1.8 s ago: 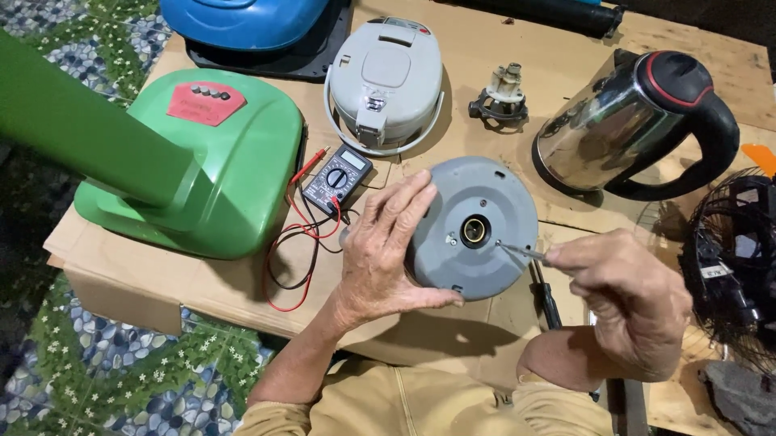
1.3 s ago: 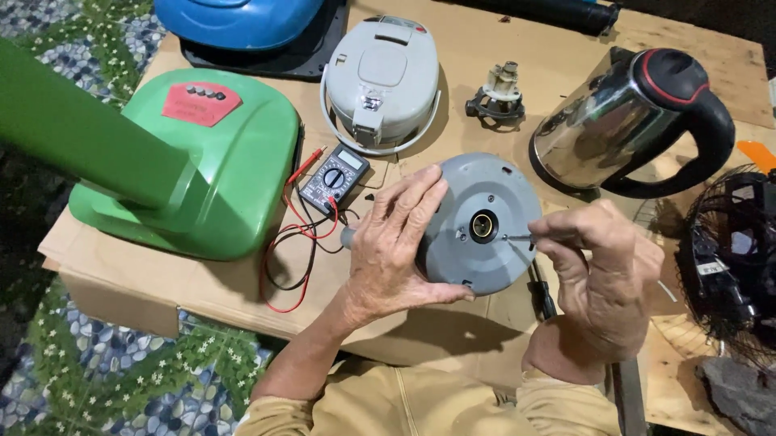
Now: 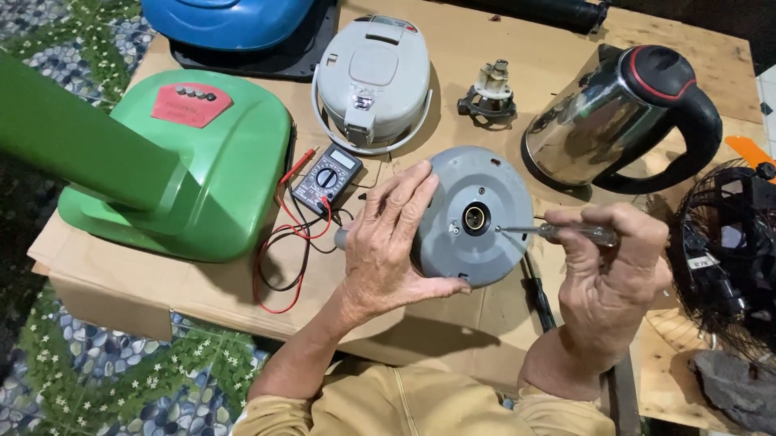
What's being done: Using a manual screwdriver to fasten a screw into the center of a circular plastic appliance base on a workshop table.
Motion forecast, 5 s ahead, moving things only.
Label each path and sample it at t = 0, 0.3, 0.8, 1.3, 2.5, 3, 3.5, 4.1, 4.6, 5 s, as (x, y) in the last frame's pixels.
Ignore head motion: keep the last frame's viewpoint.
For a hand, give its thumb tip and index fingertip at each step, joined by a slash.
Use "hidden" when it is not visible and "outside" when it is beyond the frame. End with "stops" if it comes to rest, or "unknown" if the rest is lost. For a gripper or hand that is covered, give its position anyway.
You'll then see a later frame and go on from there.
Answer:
kettle with round gray plastic base: (470, 217) (476, 226) (473, 224) (474, 226) (466, 219) (444, 204) (446, 206) (457, 213) (463, 219) (463, 216)
clear-handled screwdriver: (563, 231) (582, 231) (562, 218) (554, 223) (547, 190) (529, 177) (518, 181) (524, 171) (516, 168) (529, 179)
left hand: (479, 279)/(435, 177) (483, 287)/(444, 187) (480, 284)/(440, 185) (480, 286)/(441, 187) (474, 287)/(426, 182) (453, 270)/(390, 171) (456, 272)/(394, 176) (464, 283)/(409, 181) (475, 288)/(424, 183) (475, 281)/(426, 179)
right hand: (570, 225)/(595, 215) (620, 232)/(641, 234) (583, 215)/(603, 213) (572, 233)/(585, 239) (562, 190)/(597, 168) (564, 172)/(581, 166) (536, 186)/(535, 171) (535, 154)/(566, 140) (512, 161)/(542, 134) (532, 188)/(539, 160)

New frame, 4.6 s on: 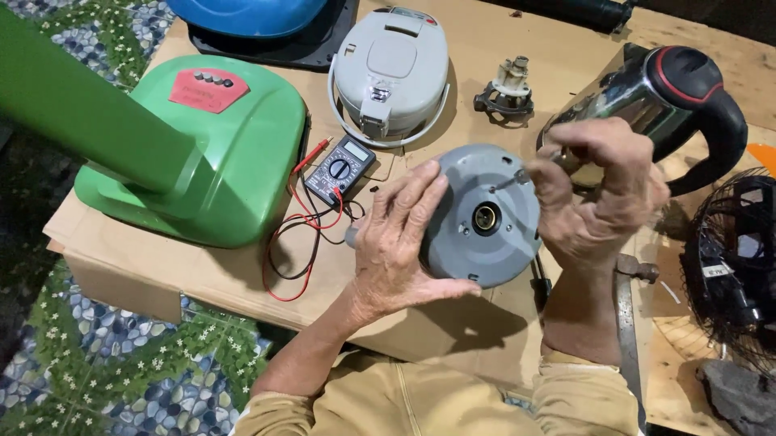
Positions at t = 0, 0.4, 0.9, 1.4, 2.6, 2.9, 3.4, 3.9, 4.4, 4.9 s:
clear-handled screwdriver: (540, 167) (552, 179) (557, 184) (560, 184) (554, 184) (555, 193) (558, 190) (555, 184) (554, 186) (562, 194)
right hand: (536, 160)/(568, 134) (554, 189)/(564, 160) (576, 193)/(582, 171) (583, 180)/(581, 165) (528, 196)/(603, 172) (537, 207)/(606, 188) (539, 201)/(632, 198) (541, 187)/(610, 160) (531, 207)/(587, 155) (583, 178)/(600, 171)

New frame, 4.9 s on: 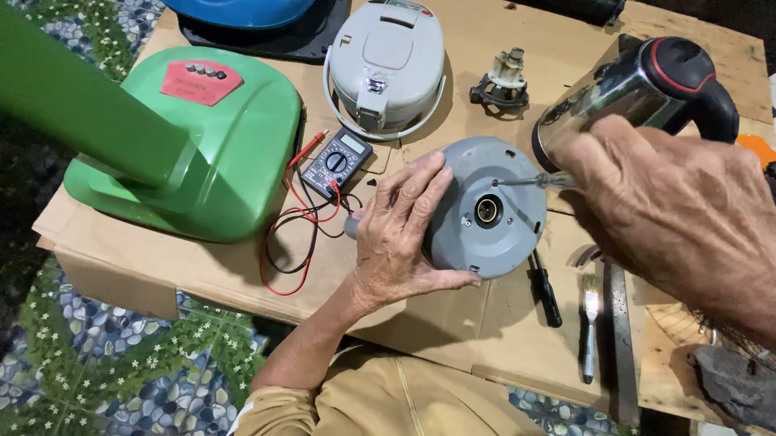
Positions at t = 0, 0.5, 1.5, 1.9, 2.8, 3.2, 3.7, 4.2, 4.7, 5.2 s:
kettle with round gray plastic base: (484, 208) (481, 205) (481, 208) (474, 208) (473, 205) (475, 208) (457, 201) (461, 195) (435, 175) (436, 174)
clear-handled screwdriver: (558, 180) (560, 180) (556, 191) (554, 186) (551, 187) (557, 189) (552, 193) (566, 186) (494, 245) (492, 260)
left hand: (487, 276)/(449, 171) (486, 274)/(445, 168) (485, 275)/(447, 169) (469, 278)/(435, 165) (452, 270)/(423, 166) (445, 276)/(423, 171) (425, 275)/(389, 169) (431, 273)/(392, 168) (416, 249)/(358, 149) (418, 248)/(354, 148)
right hand: (578, 164)/(595, 157) (611, 162)/(603, 166) (599, 170)/(590, 186) (560, 179)/(591, 178) (597, 173)/(575, 180) (567, 173)/(598, 182) (555, 196)/(571, 192) (577, 194)/(574, 193) (503, 243)/(508, 248) (453, 254)/(491, 140)

